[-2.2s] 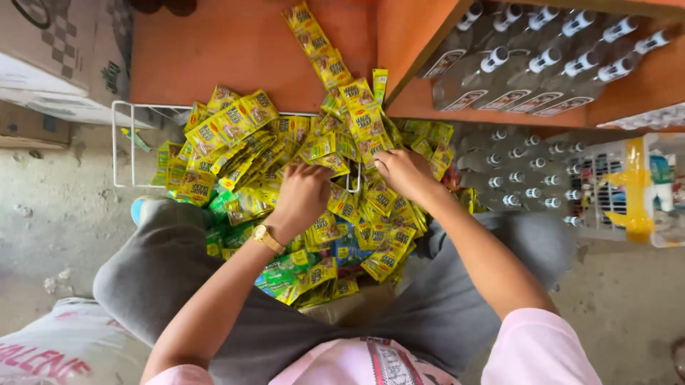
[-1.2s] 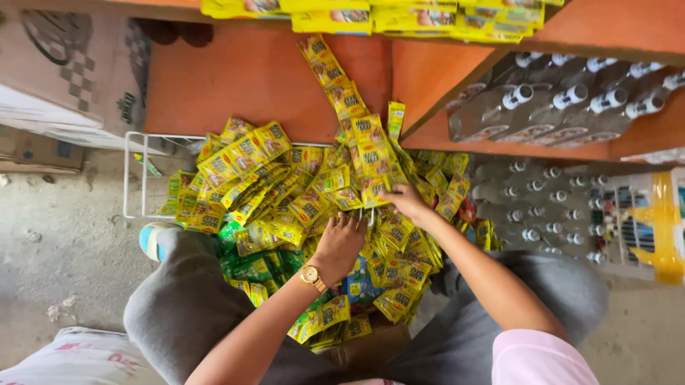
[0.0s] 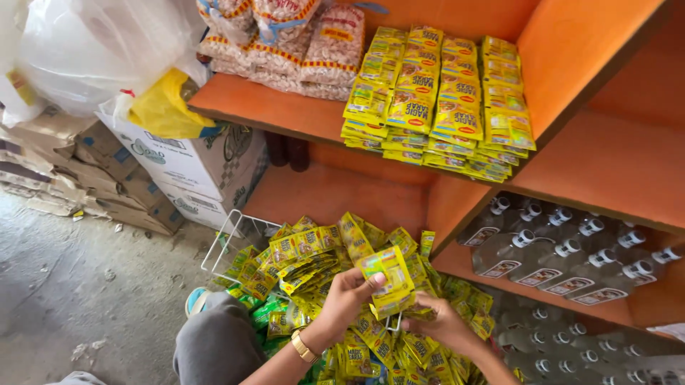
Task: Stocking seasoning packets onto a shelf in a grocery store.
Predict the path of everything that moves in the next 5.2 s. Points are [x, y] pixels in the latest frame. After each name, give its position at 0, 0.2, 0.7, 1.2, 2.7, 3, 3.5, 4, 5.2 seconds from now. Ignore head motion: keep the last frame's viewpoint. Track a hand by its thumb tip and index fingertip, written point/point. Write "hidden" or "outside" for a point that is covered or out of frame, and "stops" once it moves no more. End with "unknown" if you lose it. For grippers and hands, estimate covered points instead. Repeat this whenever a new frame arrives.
yellow Magic Sarap seasoning sachet strip: [385, 278] [374, 272] [366, 288] [363, 265] [430, 268] [441, 270] [390, 277] [395, 274] [397, 275]
left hand: [382, 277]/[390, 272] [364, 260]/[374, 261] [361, 259]/[367, 260] [367, 260]/[371, 266] [385, 263]/[378, 267] [386, 269]/[377, 270] [379, 278]/[389, 264] [383, 300]/[402, 288] [378, 274]/[382, 279]
right hand: [402, 325]/[398, 300] [396, 319]/[395, 304] [388, 327]/[393, 329] outside [480, 262]/[472, 260] [489, 263]/[480, 265] [419, 290]/[415, 268] [418, 281]/[408, 276] [413, 293]/[419, 283]

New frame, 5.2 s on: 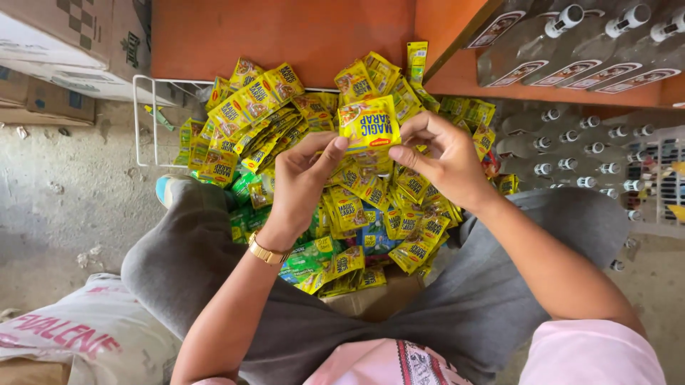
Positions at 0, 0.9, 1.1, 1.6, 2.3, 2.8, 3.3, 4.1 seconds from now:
yellow Magic Sarap seasoning sachet strip: [368, 134] [371, 124] [368, 123] [357, 156] [354, 164] [367, 154] [363, 146] [274, 165]
left hand: [341, 143]/[349, 145] [361, 163]/[358, 150] [353, 163]/[354, 149] [326, 180]/[324, 182] [320, 204]/[318, 201] [330, 191]/[328, 193] [350, 172]/[342, 165] [179, 132]/[169, 89]
right hand: [395, 154]/[401, 138] [378, 165]/[390, 112] [374, 168]/[377, 131] [394, 171]/[368, 147] [385, 175]/[367, 156] [403, 143]/[390, 129] [399, 155]/[390, 139] [368, 187]/[356, 159]

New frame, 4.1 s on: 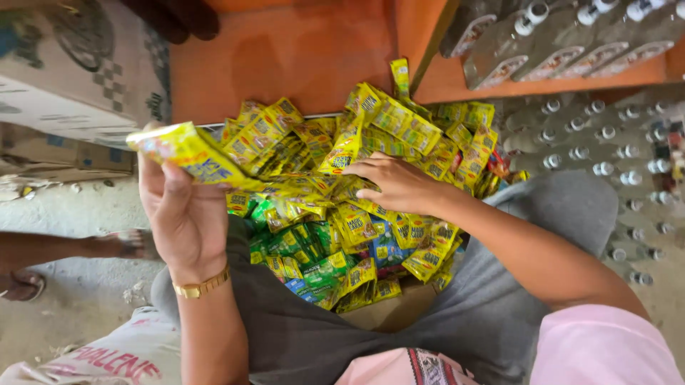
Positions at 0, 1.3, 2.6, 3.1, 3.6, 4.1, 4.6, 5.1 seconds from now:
yellow Magic Sarap seasoning sachet strip: [262, 184] [353, 223] [381, 120] [383, 117] [397, 116] [442, 101] [433, 110] [401, 104]
left hand: [170, 163]/[161, 131] [42, 320]/outside [363, 129]/[364, 118] [370, 125]/[356, 83] [393, 159]/[371, 93] [382, 174]/[377, 152] [374, 142]/[350, 171] [352, 152]/[346, 141]
right hand: [359, 195]/[345, 172] [409, 126]/[386, 104] [408, 130]/[413, 71] [391, 134]/[403, 82] [421, 109]/[425, 88] [537, 28]/[549, 14] [554, 18]/[559, 8] [506, 35]/[523, 11]

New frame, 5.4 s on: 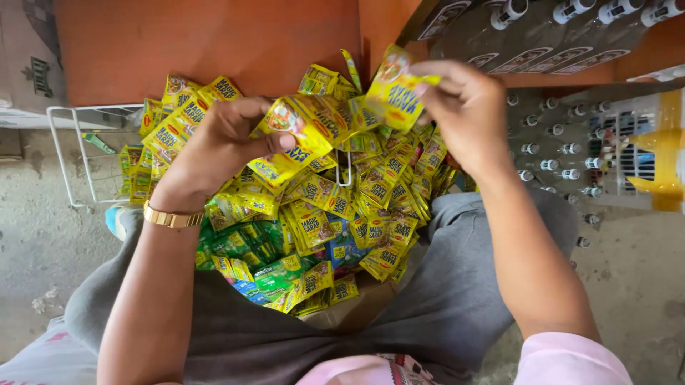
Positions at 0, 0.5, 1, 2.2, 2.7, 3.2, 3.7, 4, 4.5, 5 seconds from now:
yellow Magic Sarap seasoning sachet strip: [326, 120] [300, 142] [335, 131] [340, 133] [337, 137] [334, 138] [358, 114] [262, 70] [196, 134] [260, 139]
left hand: [293, 142]/[291, 134] [226, 177]/[232, 153] [280, 192]/[279, 167] [319, 133]/[315, 118] [324, 125]/[315, 107] [322, 115]/[308, 101] [352, 141]/[352, 117] [265, 112]/[272, 90] [140, 147]/[164, 100] [72, 149]/[138, 139]
right hand: [422, 84]/[419, 67] [364, 161]/[370, 105] [414, 100]/[406, 84] [365, 144]/[349, 108] [362, 147]/[348, 121] [352, 165]/[342, 114] [381, 103]/[373, 87] [346, 165]/[341, 85] [321, 155]/[316, 108] [407, 79]/[413, 44]

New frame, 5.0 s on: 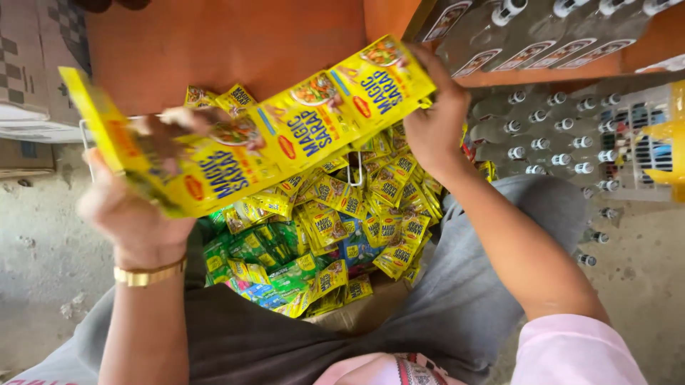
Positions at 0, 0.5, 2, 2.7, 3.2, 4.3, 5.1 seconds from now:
yellow Magic Sarap seasoning sachet strip: [262, 144] [359, 116] [330, 144] [202, 123] [177, 137] [107, 181] [174, 161]
left hand: [96, 158]/[152, 147] [260, 145]/[278, 142] [334, 168]/[340, 141] [92, 114]/[144, 68] outside outside outside
right hand: [402, 83]/[404, 49] [419, 69]/[425, 35] [338, 163]/[336, 121] [311, 201]/[304, 178] [319, 194]/[310, 185] [300, 163]/[293, 115] [302, 167]/[282, 122]

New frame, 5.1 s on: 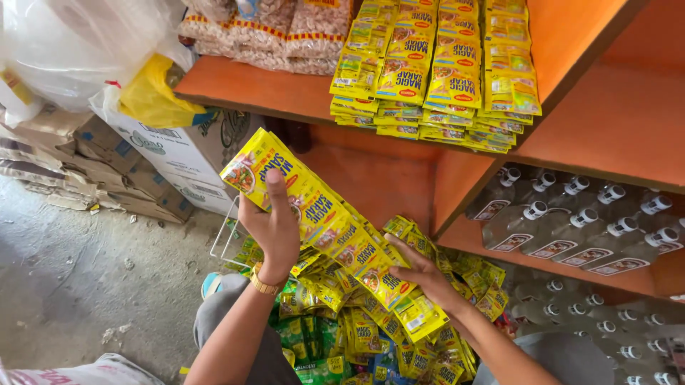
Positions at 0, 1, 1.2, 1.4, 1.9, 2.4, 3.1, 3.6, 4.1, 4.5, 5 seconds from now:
yellow Magic Sarap seasoning sachet strip: [332, 230] [309, 225] [317, 231] [309, 224] [314, 219] [242, 265] [288, 219] [416, 58] [409, 6] [374, 35] [363, 225]
left hand: [273, 174]/[271, 164] [256, 173]/[268, 160] [266, 179]/[276, 171] [252, 178]/[261, 171] [233, 186]/[245, 172] [162, 243]/[179, 234] [179, 183]/[180, 173] [307, 40]/[298, 45] [367, 81]/[356, 75] [251, 105]/[227, 94] [368, 165]/[387, 125]
right hand: [392, 270]/[387, 238] [398, 324]/[372, 292] [401, 312]/[382, 293] [397, 325]/[384, 300] [392, 275]/[398, 243] [319, 315]/[328, 281] [389, 275]/[397, 247] [517, 80]/[552, 58] outside outside [376, 230]/[373, 201]

